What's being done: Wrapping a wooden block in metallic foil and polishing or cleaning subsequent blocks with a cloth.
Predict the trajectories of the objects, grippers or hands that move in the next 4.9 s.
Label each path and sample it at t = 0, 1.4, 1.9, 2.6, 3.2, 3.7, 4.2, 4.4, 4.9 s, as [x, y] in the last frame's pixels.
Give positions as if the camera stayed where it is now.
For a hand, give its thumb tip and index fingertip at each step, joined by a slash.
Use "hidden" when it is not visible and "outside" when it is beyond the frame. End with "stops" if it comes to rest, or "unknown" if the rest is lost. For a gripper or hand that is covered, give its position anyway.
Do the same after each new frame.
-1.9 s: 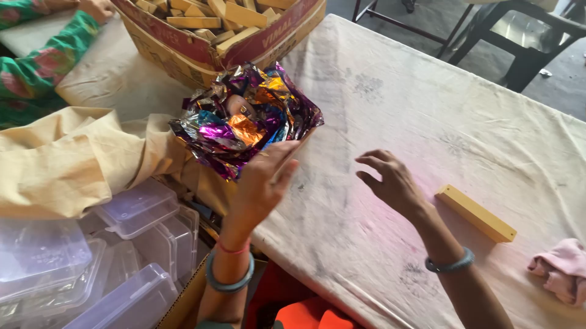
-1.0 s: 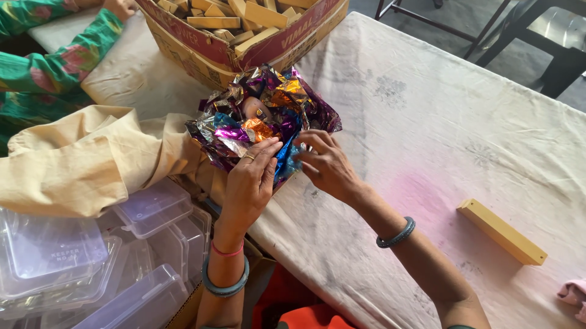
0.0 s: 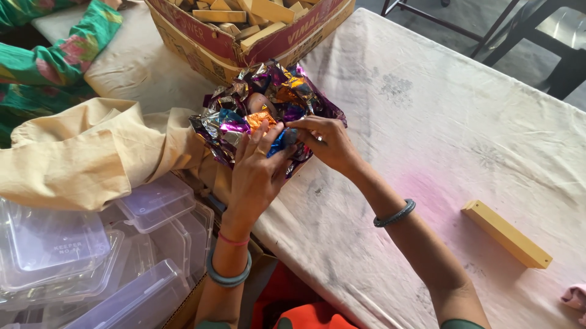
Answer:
blue and silver foil sheet: [282, 142] hidden hidden hidden [299, 143] [299, 139] [293, 139] [296, 139] [346, 164]
left hand: [287, 159]/[294, 141] [307, 154]/[273, 136] [306, 150]/[270, 131] [298, 153]/[264, 124] [282, 140]/[263, 128] [282, 140]/[262, 126] [260, 133]/[255, 111] [261, 128]/[258, 108] [262, 138]/[261, 116]
right hand: [297, 133]/[289, 123] [317, 166]/[314, 157] [319, 168]/[320, 163] [312, 146]/[309, 137] [307, 142]/[310, 138] [311, 150]/[308, 144] [308, 150]/[311, 140] [315, 143]/[318, 144] [415, 176]/[422, 180]

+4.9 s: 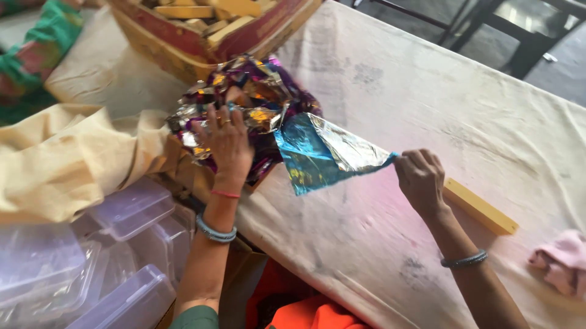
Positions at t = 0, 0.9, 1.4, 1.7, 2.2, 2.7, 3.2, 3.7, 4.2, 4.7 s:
blue and silver foil sheet: [325, 154] [349, 200] [366, 177] [362, 174] [367, 169] [374, 182] [382, 191] [402, 191] [463, 187] [411, 200]
yellow wooden block: [480, 207] [480, 207] [480, 207] [480, 207] [480, 207] [491, 201] [521, 201] stops
left hand: [238, 134]/[235, 112] [356, 196]/[358, 187] [376, 209]/[378, 170] [365, 199]/[362, 164] [365, 171]/[366, 148] [393, 191]/[391, 163] [408, 198]/[408, 171] [419, 211]/[418, 177] [465, 218]/[453, 167] [391, 178]/[397, 178]
right hand: [392, 159]/[399, 162] [408, 197]/[409, 194] [409, 188]/[411, 175] [375, 167]/[384, 147] [373, 172]/[389, 146] [454, 198]/[471, 168] [481, 199]/[511, 178] [456, 181]/[454, 183] [489, 181]/[469, 176] [415, 191]/[414, 181]

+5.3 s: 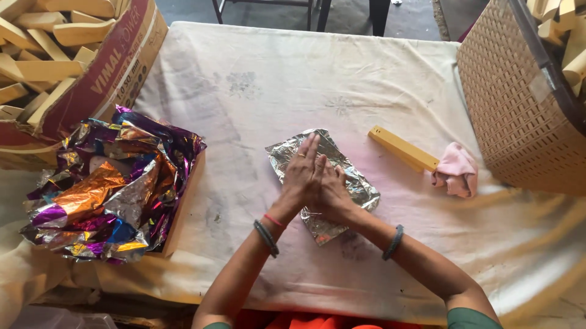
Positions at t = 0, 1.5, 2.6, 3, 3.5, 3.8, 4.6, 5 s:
blue and silver foil sheet: [322, 186] [321, 172] [323, 171] [318, 169] [321, 170] [316, 171] stops
pink cloth: [456, 170] [456, 170] [456, 170] [456, 170] [459, 173] [325, 165] [285, 122] [328, 119]
left hand: [324, 157]/[315, 135] [340, 199]/[338, 164] [348, 199]/[326, 151] [344, 199]/[326, 153] [343, 199]/[328, 154] [339, 200]/[321, 159] [329, 210]/[326, 176] [329, 210]/[325, 174]
right hand: [305, 188]/[308, 163] [323, 131]/[331, 123] [340, 159]/[344, 136] [381, 179]/[388, 157] [455, 179]/[459, 170] [333, 179]/[325, 163] [286, 131]/[274, 119] [328, 130]/[318, 118]

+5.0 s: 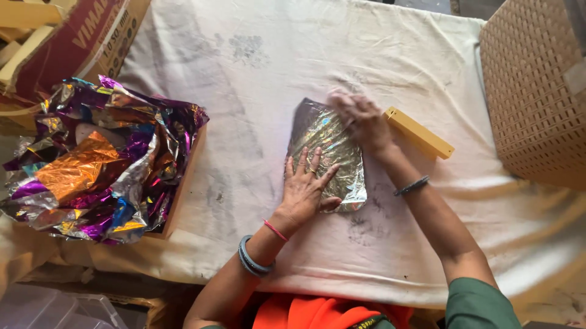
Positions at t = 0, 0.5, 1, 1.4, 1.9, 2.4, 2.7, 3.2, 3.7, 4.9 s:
pink cloth: [346, 103] [318, 130] [329, 186] [348, 109] [341, 174] [355, 148] [338, 112] [326, 151] [310, 200] hidden
left hand: [341, 201]/[339, 163] [322, 126]/[311, 106] [332, 135]/[329, 122] [339, 139]/[332, 112] [337, 136]/[336, 115] [338, 150]/[327, 121] [329, 146]/[316, 119] [321, 122]/[318, 114] [334, 143]/[326, 116] [296, 108]/[302, 96]
right hand: [345, 115]/[334, 101] [310, 148]/[304, 135] [330, 201]/[317, 184] [342, 126]/[339, 109] [345, 191]/[337, 170] [353, 161]/[349, 144] [334, 130]/[332, 114] [304, 165]/[290, 153] [324, 215]/[303, 206] [303, 156]/[292, 142]

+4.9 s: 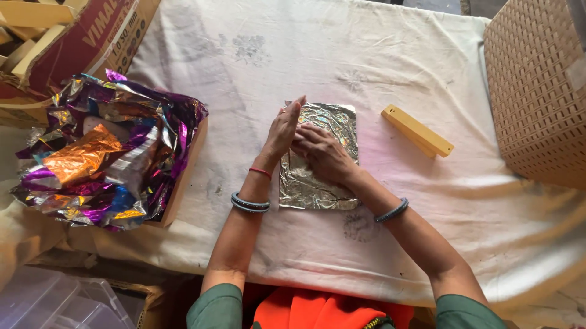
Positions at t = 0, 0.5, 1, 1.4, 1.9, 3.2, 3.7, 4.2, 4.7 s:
blue and silver foil sheet: [319, 156] [316, 155] [320, 158] [320, 157] [317, 156] [323, 144] [316, 140] [316, 155] [321, 157]
pink cloth: hidden [300, 188] [340, 157] [337, 110] [297, 121] [340, 108] [302, 111] [304, 182] [381, 140]
left hand: [293, 104]/[301, 93] [324, 137]/[301, 145] [327, 140]/[321, 119] [319, 132]/[309, 110] [288, 100]/[282, 83] [330, 143]/[326, 119] [289, 103]/[290, 84] [320, 134]/[322, 117] [325, 141]/[322, 117]
right hand: [300, 152]/[289, 137] [310, 200]/[291, 189] [338, 172]/[331, 155] [339, 132]/[335, 114] [297, 138]/[289, 117] [336, 123]/[331, 114] [300, 136]/[294, 112] [310, 200]/[296, 194] [381, 157]/[377, 144]

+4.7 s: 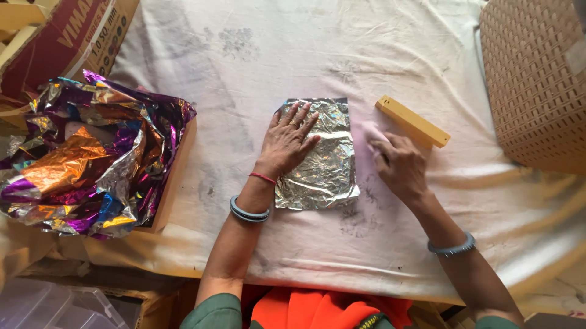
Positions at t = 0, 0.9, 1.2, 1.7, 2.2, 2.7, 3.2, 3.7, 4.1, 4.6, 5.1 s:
blue and silver foil sheet: [316, 154] [317, 148] [313, 140] [316, 147] [317, 151] [318, 152] [317, 156] [319, 161] [321, 161] [346, 154] [346, 156]
yellow wooden block: [413, 122] [413, 122] [413, 122] [411, 119] [408, 117] [327, 120] [312, 121] [312, 121] [315, 122] [351, 120] [350, 122]
pink cloth: [375, 138] [412, 175] stops
left hand: [319, 138]/[315, 113] [324, 141]/[321, 113] [311, 142]/[318, 128] [327, 170]/[327, 131] [333, 196]/[333, 141] [332, 195]/[333, 143] [332, 197]/[333, 144] [333, 199]/[334, 143] [333, 198]/[334, 146] [349, 209]/[353, 163] [347, 209]/[355, 164]
right hand: [377, 152]/[372, 140] [361, 226]/[355, 195] [421, 135]/[429, 118] [404, 123]/[411, 109] [404, 128]/[410, 103] [331, 132]/[327, 107] [318, 127]/[307, 108] [314, 120]/[310, 103] [334, 105]/[333, 102] [376, 105]/[377, 103] [353, 128]/[355, 109]

